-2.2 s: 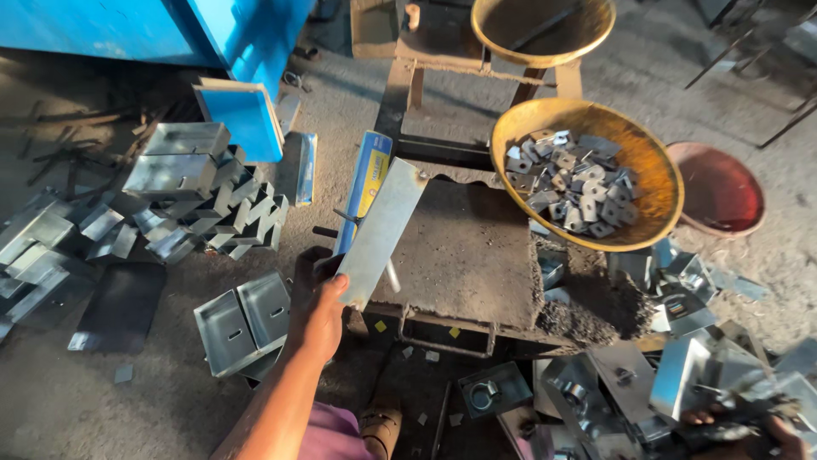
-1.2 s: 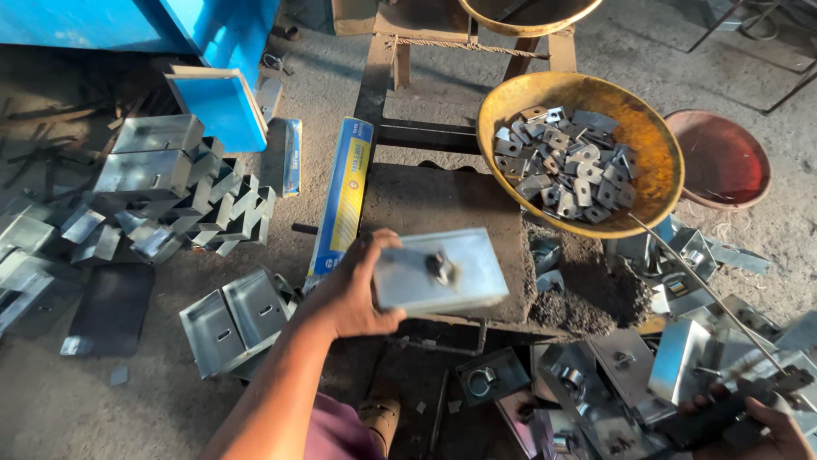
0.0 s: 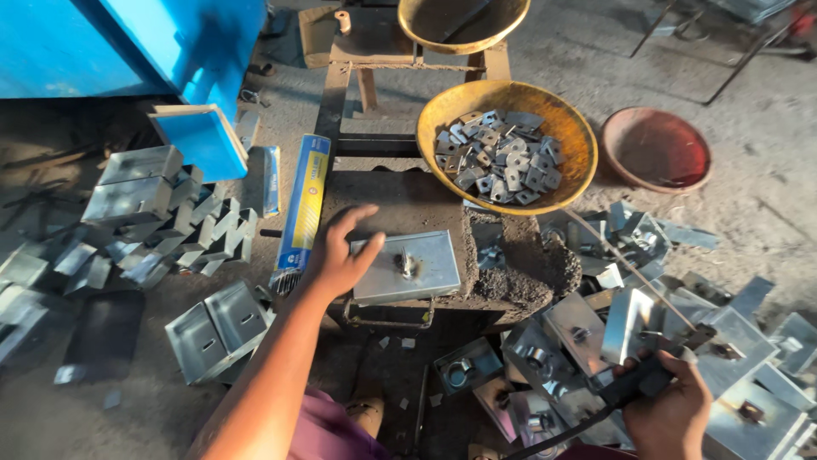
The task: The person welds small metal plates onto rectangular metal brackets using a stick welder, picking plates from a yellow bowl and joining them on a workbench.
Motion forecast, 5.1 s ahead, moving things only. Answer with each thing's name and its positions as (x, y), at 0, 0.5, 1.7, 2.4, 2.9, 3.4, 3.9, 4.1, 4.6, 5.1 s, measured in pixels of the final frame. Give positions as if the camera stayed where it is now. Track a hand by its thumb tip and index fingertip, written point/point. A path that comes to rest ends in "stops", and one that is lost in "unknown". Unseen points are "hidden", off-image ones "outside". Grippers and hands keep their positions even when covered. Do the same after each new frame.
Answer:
black welding electrode holder with rod: (648, 373) (645, 376) (641, 370) (641, 365) (644, 365) (655, 361) (681, 380) (697, 382) (658, 369) (646, 366)
small metal plate with a hole: hidden hidden hidden hidden hidden (509, 199) (377, 274) (378, 280) (371, 274) (357, 269)
yellow bowl of metal plates: (507, 146) (507, 146) (507, 146) (521, 171) stops
left hand: (381, 238)/(374, 208) (509, 200)/(498, 173) (513, 228)/(498, 208) (478, 244)/(470, 245) (532, 217)/(543, 190) (523, 202)/(522, 196) (381, 283)/(380, 284) (377, 289)/(377, 295) (368, 285)/(371, 294) (354, 280)/(356, 283)
right hand: (667, 357)/(659, 345) (669, 359)/(661, 349) (663, 355)/(654, 351) (665, 350)/(653, 348) (668, 350)/(657, 345) (675, 340)/(671, 341) (679, 356)/(693, 364) (664, 362)/(691, 365) (607, 368)/(652, 359) (599, 365)/(652, 349)

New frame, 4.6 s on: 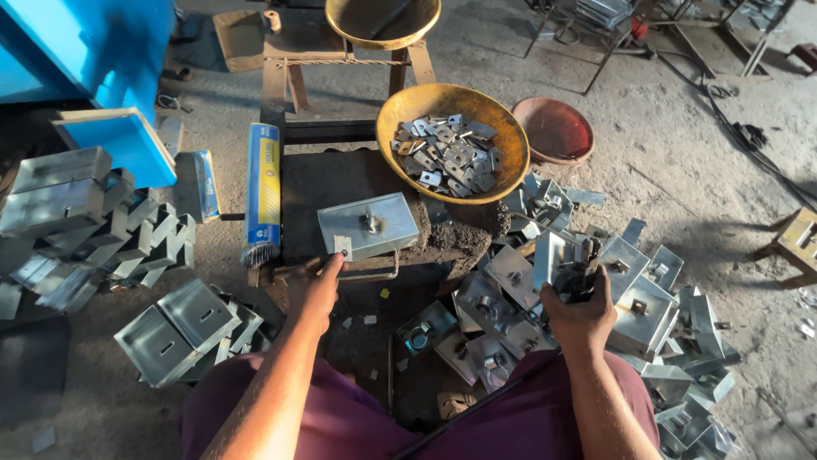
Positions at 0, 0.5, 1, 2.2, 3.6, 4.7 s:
black welding electrode holder with rod: (582, 277) (574, 275) (578, 284) (592, 302) (574, 264) (617, 275)
left hand: (341, 257)/(344, 266) (330, 250)/(330, 255) (330, 261)/(331, 264) (333, 268)/(338, 268) (333, 263)/(333, 271) (337, 263)/(335, 263)
right hand: (547, 286)/(576, 272) (542, 282)/(576, 262) (550, 284)/(579, 263) (604, 271)/(608, 274) (543, 269)/(573, 258) (580, 270)/(610, 264)

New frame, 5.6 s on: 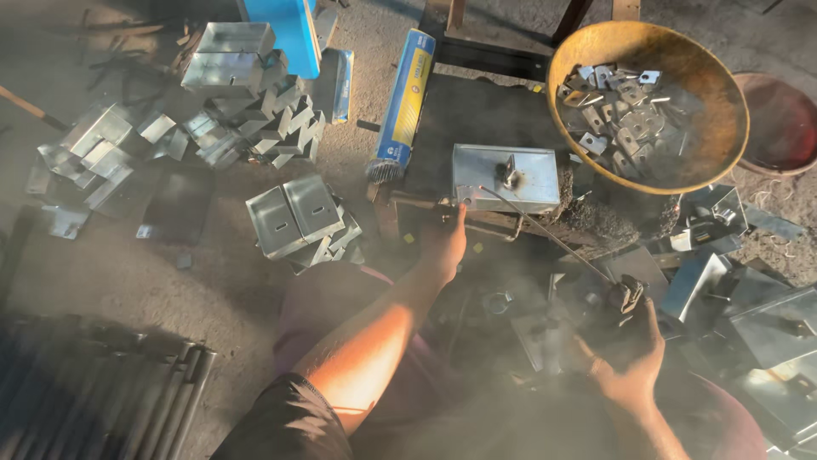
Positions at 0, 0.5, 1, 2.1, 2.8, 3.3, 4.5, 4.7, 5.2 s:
black welding electrode holder with rod: (618, 319) (616, 310) (610, 309) (615, 306) (615, 307) (632, 300) (423, 330) (422, 329) (412, 321)
left hand: (460, 206)/(453, 207) (459, 209)/(456, 203) (464, 211)/(460, 213) (466, 204)/(469, 198) (464, 205)/(456, 201) (466, 205)/(464, 213) (519, 314)/(508, 305) (519, 306)/(507, 299) (517, 305)/(507, 300)
right hand: (576, 334)/(621, 291) (571, 327)/(608, 294) (567, 322)/(603, 292) (577, 311)/(610, 287) (578, 311)/(610, 286) (584, 305)/(627, 286) (438, 375)/(432, 315) (420, 362)/(427, 313) (416, 354)/(418, 299)

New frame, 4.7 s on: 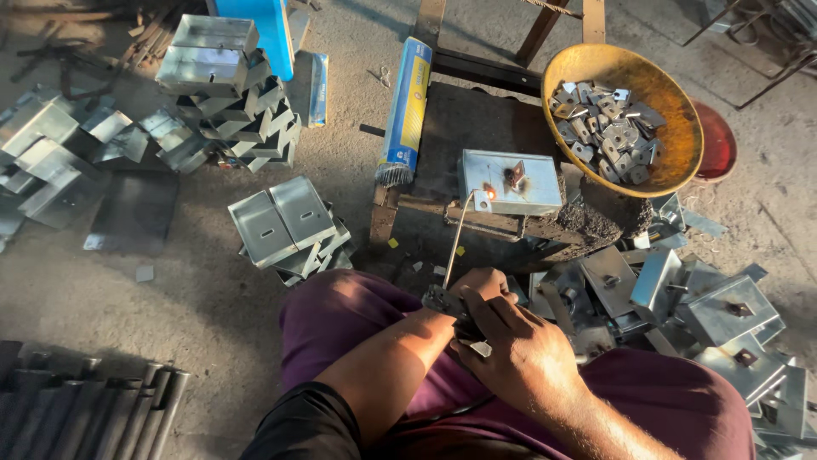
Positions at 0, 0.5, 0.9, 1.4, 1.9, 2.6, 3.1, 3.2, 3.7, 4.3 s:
rectangular metal box with a pin: (511, 181) (511, 181) (511, 181) (511, 181) (511, 181) (511, 181) (510, 183) (504, 176) (506, 179) (493, 178)
black welding electrode holder with rod: (460, 316) (448, 308) (450, 308) (452, 303) (451, 303) (690, 279) (704, 269) (703, 272) (703, 273) (642, 248)
small metal plate with a hole: (483, 202) (483, 202) (483, 202) (483, 202) (483, 202) (483, 202) (466, 202) (494, 221) (550, 150) (530, 148)
left hand: (515, 299)/(501, 294) (515, 297)/(503, 294) (515, 296)/(503, 293) (516, 295)/(504, 292) (515, 294)/(504, 293) (513, 242)/(515, 229) (508, 165)/(499, 165) (501, 160)/(495, 163) (518, 157)/(486, 145) (493, 158)/(467, 152)
right hand: (458, 347)/(465, 299) (452, 341)/(455, 287) (452, 341)/(455, 288) (459, 344)/(457, 294) (458, 338)/(459, 280) (727, 266)/(704, 248) (739, 256)/(719, 248) (740, 259)/(720, 249) (735, 259)/(717, 250) (623, 244)/(640, 230)

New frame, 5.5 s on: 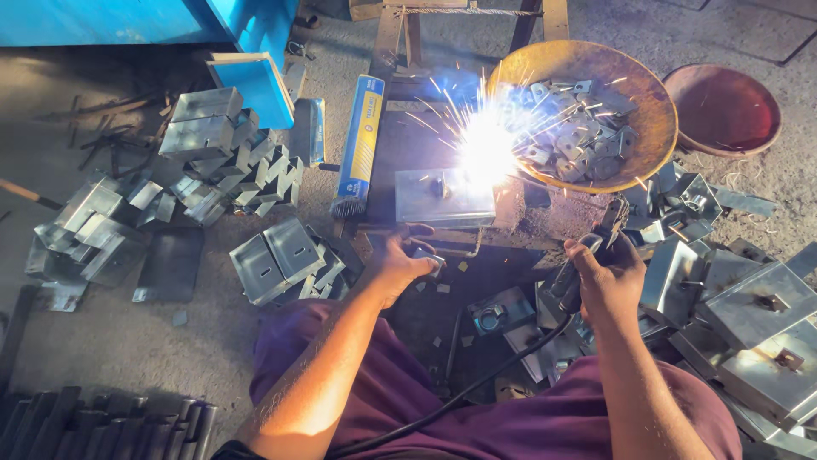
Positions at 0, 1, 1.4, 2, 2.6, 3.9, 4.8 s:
black welding electrode holder with rod: (590, 256) (629, 264) (634, 268) (669, 263) (678, 265) (522, 299) (518, 294)
small metal plate with a hole: (431, 262) (437, 270) (441, 264) (545, 110) hidden (390, 228) (386, 222)
left hand: (437, 264)/(432, 234) (441, 266)/(447, 260) (444, 265)/(447, 254) (537, 137)/(529, 133) (553, 147)/(548, 152) (416, 231)/(420, 243) (415, 229)/(418, 240)
right hand: (577, 246)/(593, 229) (639, 237)/(640, 233) (641, 243)/(642, 239) (707, 242)/(692, 241) (716, 245)/(701, 243) (493, 316)/(520, 271) (492, 310)/(513, 275)

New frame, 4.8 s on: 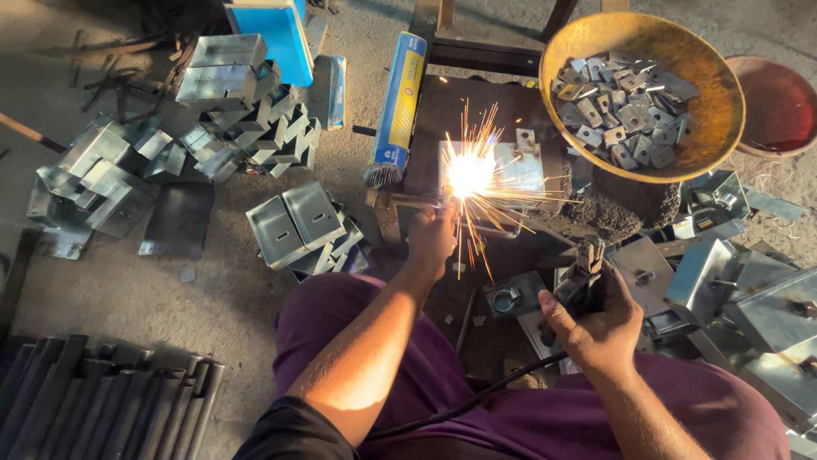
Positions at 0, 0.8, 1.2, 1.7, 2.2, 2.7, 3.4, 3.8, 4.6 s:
black welding electrode holder with rod: (577, 284) (578, 280) (577, 280) (581, 277) (567, 299) (411, 326) (392, 293) stops
small metal plate with a hole: (452, 195) hidden hidden hidden (439, 198) (427, 207) hidden hidden hidden
left hand: (452, 205)/(454, 216) (450, 212)/(452, 215) (450, 204)/(454, 210) (451, 204)/(451, 215) (454, 202)/(451, 216) (511, 294)/(498, 288) (512, 306)/(502, 295) (511, 304)/(503, 292) (511, 302)/(507, 288)
right hand: (547, 298)/(572, 263) (553, 290)/(580, 258) (553, 292)/(576, 257) (551, 290)/(577, 255) (530, 316)/(561, 263) (415, 354)/(423, 302) (395, 321)/(394, 273) (409, 329)/(398, 281) (394, 322)/(395, 277)

